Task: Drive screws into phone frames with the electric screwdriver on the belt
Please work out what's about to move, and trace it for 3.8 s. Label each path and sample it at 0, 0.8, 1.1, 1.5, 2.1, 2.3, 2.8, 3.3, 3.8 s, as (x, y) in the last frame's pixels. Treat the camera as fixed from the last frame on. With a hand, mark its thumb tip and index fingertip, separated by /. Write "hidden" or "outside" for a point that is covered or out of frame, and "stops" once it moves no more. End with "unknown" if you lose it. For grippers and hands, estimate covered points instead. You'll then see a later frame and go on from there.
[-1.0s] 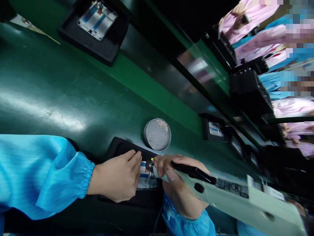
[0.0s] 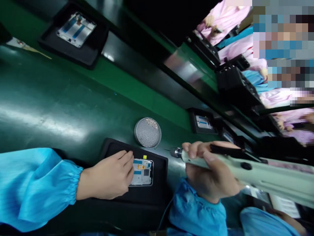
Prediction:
pale green electric screwdriver: (250, 172) outside outside outside outside outside outside outside (304, 199)
phone frame with blue strips: (134, 172) (163, 201) (163, 208) (157, 206) (157, 210) (155, 210) (152, 206) (152, 212) (157, 218)
left hand: (130, 185)/(133, 166) (142, 199)/(148, 191) (143, 212)/(147, 199) (138, 209)/(149, 202) (139, 212)/(150, 203) (137, 210)/(148, 203) (135, 205)/(151, 200) (135, 213)/(151, 204) (137, 227)/(142, 213)
right hand: (203, 151)/(213, 144) (278, 174)/(305, 175) (281, 178)/outside (276, 175)/(312, 177) (272, 174)/(311, 183) (271, 173)/(298, 177) (271, 174)/(298, 175) (269, 174)/(299, 184) (268, 172)/(286, 173)

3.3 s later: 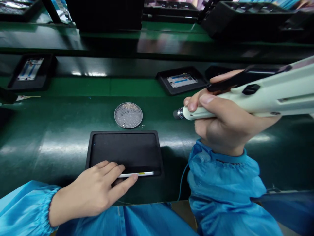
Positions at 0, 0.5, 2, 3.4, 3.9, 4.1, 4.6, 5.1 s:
pale green electric screwdriver: (260, 96) (235, 102) (280, 82) (231, 71) (239, 61) (224, 64) (216, 79) (134, 83)
black foam tray: (125, 155) (125, 155) (125, 150) (92, 75) stops
phone frame with blue strips: (128, 175) (128, 179) (124, 154) (95, 72) stops
black foam tray: (181, 80) (181, 80) (181, 80) (156, 74) (145, 107) (140, 122) (127, 161) (127, 161)
phone frame with blue strips: (182, 80) (182, 80) (182, 80) (159, 70) (145, 102) (139, 117) (121, 159) (126, 160)
left hand: (117, 181)/(135, 173) (111, 187)/(124, 180) (110, 137)/(111, 141) (139, 88)/(136, 84) unknown
right hand: (202, 97)/(220, 90) (201, 95)/(210, 87) (215, 80)/(228, 71) (210, 74)/(210, 79) (221, 62)/(233, 51) (209, 68)/(222, 56) (192, 78)/(197, 79) (116, 96)/(119, 87)

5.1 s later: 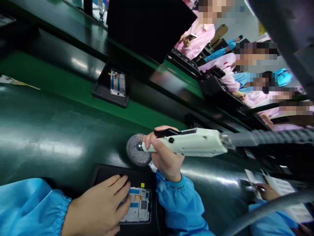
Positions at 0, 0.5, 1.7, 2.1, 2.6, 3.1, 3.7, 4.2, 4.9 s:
pale green electric screwdriver: (186, 143) (169, 142) (208, 214) (189, 209) (186, 207) (185, 213) (178, 208) (267, 208) outside
phone frame with blue strips: (129, 205) (129, 207) (127, 202) (128, 202) (127, 202) (129, 202) (130, 204) (134, 208) outside
left hand: (122, 230)/(131, 197) (127, 228)/(131, 198) (126, 220)/(126, 193) (126, 220)/(127, 193) (126, 219)/(127, 194) (126, 219)/(128, 194) (125, 219)/(128, 195) (123, 213)/(131, 195) outside
right hand: (154, 139)/(160, 131) (142, 139)/(146, 132) (160, 191)/(166, 179) (148, 193)/(152, 182) (146, 192)/(149, 180) (145, 193)/(148, 184) (142, 193)/(145, 187) (225, 182)/(238, 174) (289, 213)/outside

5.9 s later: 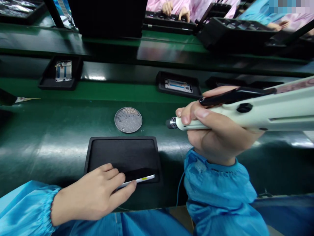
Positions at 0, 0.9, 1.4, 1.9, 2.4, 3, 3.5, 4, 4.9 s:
pale green electric screwdriver: (250, 111) (261, 110) (278, 106) (279, 103) (244, 92) (221, 84) (265, 81) (226, 90) (132, 103)
black foam tray: (123, 162) (123, 162) (123, 162) (127, 157) (117, 77) (109, 81) stops
phone frame with blue strips: (130, 182) (130, 179) (120, 161) (120, 156) (115, 75) (110, 79) stops
black foam tray: (178, 85) (178, 85) (178, 85) (178, 85) (178, 85) (165, 79) (149, 115) (127, 165) (126, 163)
phone frame with blue strips: (178, 86) (178, 86) (178, 86) (178, 86) (178, 86) (168, 77) (149, 117) (125, 170) (134, 174)
left hand: (118, 187)/(134, 181) (124, 186)/(138, 179) (121, 147)/(125, 146) (108, 133)/(110, 134) (109, 72)/(105, 68) (144, 89)/(143, 85) unknown
right hand: (199, 104)/(216, 102) (197, 109)/(206, 96) (194, 106)/(207, 96) (221, 94)/(239, 85) unknown

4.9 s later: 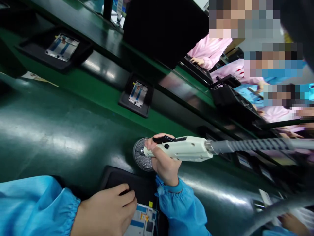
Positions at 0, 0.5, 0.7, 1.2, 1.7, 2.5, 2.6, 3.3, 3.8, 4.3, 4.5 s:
pale green electric screwdriver: (178, 149) (180, 150) (246, 195) outside outside outside outside outside outside outside outside
phone frame with blue strips: (135, 220) (134, 215) (135, 215) (135, 211) (135, 212) (136, 212) (135, 212) (155, 235) outside outside outside
left hand: (127, 231)/(132, 211) outside/(134, 205) outside/(136, 200) (132, 234)/(134, 198) (132, 233)/(135, 198) (132, 233)/(136, 201) (133, 233)/(136, 200) outside/(151, 235) outside outside outside
right hand: (151, 143)/(156, 138) (154, 143)/(160, 137) (187, 172)/(195, 163) (161, 209)/(168, 199) (162, 210)/(167, 197) (156, 209)/(161, 204) (155, 208)/(160, 205) (273, 219)/(298, 215) (302, 229)/outside (289, 220)/(302, 219) (296, 223)/(308, 222)

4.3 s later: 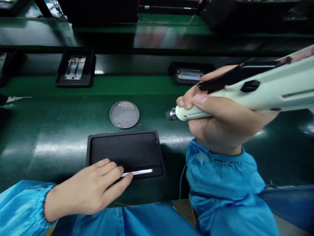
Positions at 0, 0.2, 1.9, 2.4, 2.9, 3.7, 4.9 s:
pale green electric screwdriver: (250, 92) (250, 92) hidden (308, 59) (274, 65) (280, 56) (252, 60)
black foam tray: (126, 157) (126, 157) (126, 157) (125, 165) (125, 49) (133, 51) (135, 32)
phone frame with blue strips: (129, 173) (129, 174) (132, 164) (132, 166) (132, 20) (143, 25) (129, 38)
black foam tray: (190, 73) (190, 73) (190, 73) (190, 73) (190, 73) (190, 73) (174, 66)
phone frame with blue strips: (190, 75) (190, 75) (190, 75) (190, 75) (190, 75) (190, 75) (173, 65)
left hand: (115, 182)/(131, 174) (115, 181)/(130, 176) (124, 144)/(124, 141) (111, 140)/(106, 143) (112, 65)/(108, 59) (140, 79)/(140, 69) (142, 85)/(144, 77)

